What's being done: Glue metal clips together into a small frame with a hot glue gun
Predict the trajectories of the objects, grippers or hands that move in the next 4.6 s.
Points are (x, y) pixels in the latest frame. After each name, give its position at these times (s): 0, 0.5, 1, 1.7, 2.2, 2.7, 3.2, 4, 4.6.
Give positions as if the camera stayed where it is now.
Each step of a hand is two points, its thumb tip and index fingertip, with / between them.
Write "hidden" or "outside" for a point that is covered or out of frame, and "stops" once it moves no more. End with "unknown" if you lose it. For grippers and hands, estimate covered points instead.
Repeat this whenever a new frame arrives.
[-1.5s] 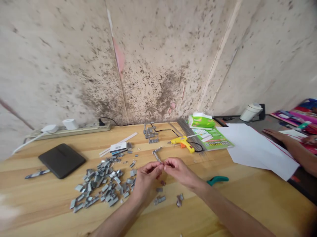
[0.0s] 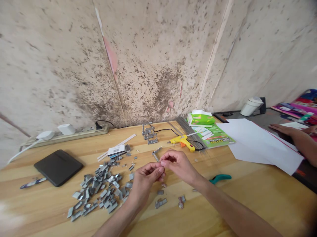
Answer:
right hand: (162, 162)/(161, 163) (166, 154)/(167, 156) (167, 155)/(166, 159) (163, 160)/(164, 164) (163, 162)/(164, 166) (162, 161)/(164, 166) (163, 161)/(164, 165) (166, 156)/(166, 161) (168, 155)/(165, 157)

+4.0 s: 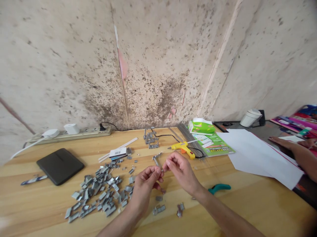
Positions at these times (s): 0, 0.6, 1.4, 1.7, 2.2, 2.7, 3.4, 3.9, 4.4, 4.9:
left hand: (162, 169)/(162, 175) (164, 171)/(163, 178) (164, 171)/(163, 180) (164, 171)/(165, 173) (165, 172)/(165, 172) (164, 171)/(166, 174) (165, 173)/(166, 173) (159, 167)/(160, 167) (159, 168)/(161, 169) (162, 170)/(162, 173)
right hand: (168, 160)/(168, 165) (170, 160)/(166, 162) (165, 171)/(164, 172) (166, 170)/(164, 171) (166, 170)/(163, 172) (166, 170)/(165, 172) (166, 172)/(166, 169) (166, 166)/(165, 160) (163, 172)/(160, 159) (163, 168)/(161, 170)

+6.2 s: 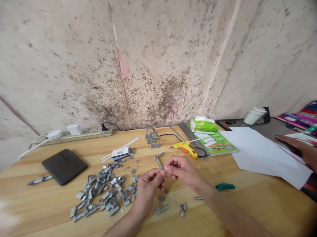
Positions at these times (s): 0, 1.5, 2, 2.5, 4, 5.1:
thin metal strip piece: (165, 169) (164, 170) (164, 170) (164, 168) (166, 163) (165, 167)
left hand: (166, 172)/(167, 177) (164, 170)/(165, 173) (164, 171)/(165, 173) (165, 171)/(167, 172) (165, 174)/(168, 169) (165, 169)/(166, 173)

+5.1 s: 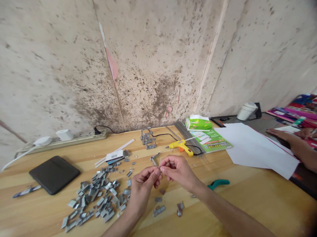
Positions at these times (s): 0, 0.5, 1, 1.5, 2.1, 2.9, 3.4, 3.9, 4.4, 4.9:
teal-handled needle-nose pliers: (212, 186) (212, 186) (212, 186) (212, 186) (212, 186) (212, 186) (212, 186) (220, 204) hidden (159, 175)
thin metal strip piece: (159, 169) (159, 169) (160, 169) (160, 170) (161, 173) (155, 168) (156, 168) (155, 165) (152, 162) (146, 162)
left hand: (160, 171)/(161, 174) (161, 171)/(162, 177) (161, 171)/(161, 176) (160, 171)/(161, 177) (161, 173)/(162, 180) (155, 169)/(155, 176) (156, 170)/(156, 176) (156, 169)/(156, 177) (152, 166)/(152, 173) (146, 162)/(147, 169)
right hand: (161, 169)/(160, 169) (160, 169)/(159, 170) (160, 171)/(159, 170) (160, 172)/(159, 170) (161, 175)/(161, 173) (186, 147)/(184, 149) (193, 169)/(193, 164) (221, 205)/(209, 191) (198, 157)/(192, 152) (177, 166)/(170, 165)

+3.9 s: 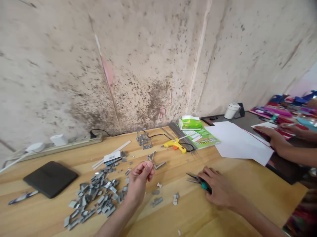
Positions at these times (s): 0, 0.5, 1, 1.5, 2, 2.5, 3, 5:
teal-handled needle-nose pliers: (204, 183) (183, 146) (156, 154) (161, 150) (158, 155) (159, 156) (158, 156) (166, 160)
thin metal strip piece: (152, 161) (149, 158) (144, 159) (145, 159) (150, 163) (152, 166) (153, 167) (156, 172)
left hand: (153, 163)/(153, 171) (149, 162)/(150, 168) (143, 159)/(144, 165) (145, 161)/(146, 165) (148, 164)/(149, 170) stops
right hand: (210, 192)/(200, 181) (187, 149)/(182, 146) (171, 159)/(165, 159) (173, 161)/(166, 158) (172, 165)/(165, 163) (173, 166)/(166, 164) (174, 165)/(167, 164) (184, 167)/(176, 169)

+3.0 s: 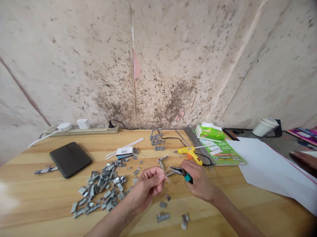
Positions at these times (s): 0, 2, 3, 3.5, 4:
teal-handled needle-nose pliers: (186, 175) (193, 184) (183, 179) (184, 180) (189, 174)
thin metal strip piece: (167, 177) (168, 182) stops
right hand: (189, 179)/(182, 176) (203, 186)/(192, 186) (189, 187)/(182, 183) (187, 186)/(185, 184) (191, 179)/(183, 176)

